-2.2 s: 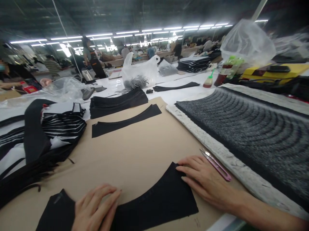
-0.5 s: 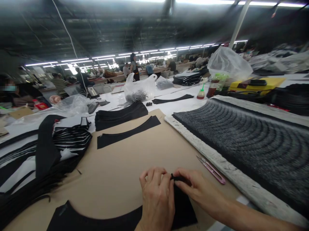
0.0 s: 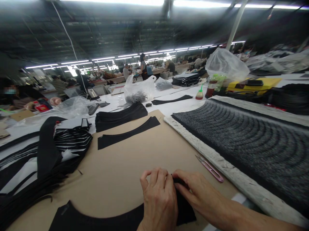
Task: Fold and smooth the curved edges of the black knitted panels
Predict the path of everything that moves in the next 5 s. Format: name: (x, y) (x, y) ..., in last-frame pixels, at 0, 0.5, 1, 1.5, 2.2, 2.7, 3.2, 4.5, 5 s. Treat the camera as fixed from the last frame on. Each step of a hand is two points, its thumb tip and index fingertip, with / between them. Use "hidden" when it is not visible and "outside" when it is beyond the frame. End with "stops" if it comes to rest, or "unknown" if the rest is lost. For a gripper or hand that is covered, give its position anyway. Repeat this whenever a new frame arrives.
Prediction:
black curved knitted panel: (125, 222) (124, 223) (124, 228) (125, 228) outside outside (135, 228) (139, 219) (141, 215)
left hand: (170, 180)/(175, 180) (165, 176)/(171, 181) (171, 183)/(177, 183) (172, 182)/(179, 187) (163, 179)/(168, 177) (178, 211)/(184, 201) (189, 210)/(189, 200) (180, 205)/(186, 197) (175, 201)/(180, 183)
right hand: (177, 184)/(173, 189) (179, 185)/(172, 188) (179, 188)/(176, 190) (180, 190)/(172, 191) (190, 187)/(183, 186) (190, 180)/(179, 175) (180, 179)/(184, 183) (185, 179)/(182, 181) (190, 177)/(185, 180)

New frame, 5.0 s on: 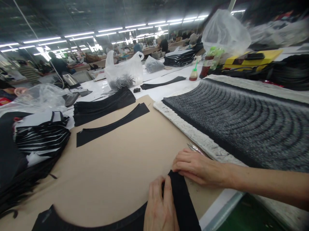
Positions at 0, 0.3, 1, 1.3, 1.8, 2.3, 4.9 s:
black curved knitted panel: (121, 225) (125, 223) (134, 218) (137, 216) (135, 217) (133, 217) (123, 175)
left hand: (163, 198)/(169, 178) (163, 195)/(170, 173) (167, 178)/(172, 176) (166, 177)/(173, 173) (161, 187)/(171, 171) (165, 187)/(172, 172) (47, 190)/(49, 193)
right hand: (180, 171)/(174, 174) (184, 173)/(175, 175) (186, 179)/(177, 178) (186, 179)/(177, 177) (187, 179)/(177, 177) (190, 181)/(179, 178) (157, 143)/(153, 144)

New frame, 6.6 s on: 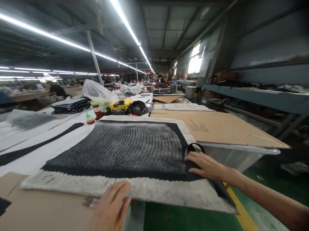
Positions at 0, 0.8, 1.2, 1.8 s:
black curved knitted panel: (204, 164) (225, 178) (231, 228) outside
left hand: (139, 196)/(142, 184) (166, 194)/(170, 185) (167, 188)/(172, 183) unknown
right hand: (192, 168)/(187, 161) (214, 173)/(212, 174) outside/(220, 230) outside

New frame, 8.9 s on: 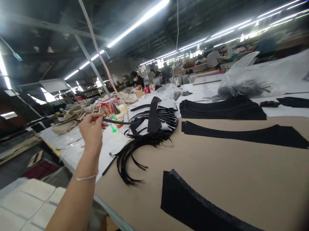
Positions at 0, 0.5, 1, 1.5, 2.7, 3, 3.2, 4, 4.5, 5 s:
narrow black strip: (117, 122) (146, 136) (183, 154) (234, 178) (238, 181) (240, 181) (240, 180) (239, 180) (240, 178) (236, 173)
left hand: (104, 119)/(104, 116) (137, 156)/(141, 150) (173, 191)/(181, 187) (169, 187)/(177, 179) (168, 191)/(177, 177) (168, 191)/(177, 177) (167, 191)/(176, 176) (167, 192)/(176, 176) stops

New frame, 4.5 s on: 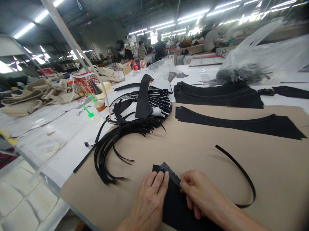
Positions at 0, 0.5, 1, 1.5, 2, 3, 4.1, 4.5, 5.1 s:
narrow black strip: (248, 178) (247, 175) (242, 184) (258, 196) (259, 196) (261, 200) (268, 199) (267, 200) (271, 189)
left hand: (156, 191)/(169, 173) (157, 191)/(170, 174) (159, 189)/(170, 174) (171, 180)/(172, 176) (170, 176)/(170, 178) (169, 176)/(171, 177) (174, 211)/(200, 209) (178, 212)/(196, 202) (182, 211)/(200, 205)
right hand: (182, 186)/(182, 197) (186, 187)/(196, 202) (196, 197)/(199, 211) (198, 205)/(198, 220) (197, 201)/(206, 225) (197, 200)/(203, 218) (205, 198)/(210, 213) (202, 197)/(208, 211) (215, 200)/(231, 210)

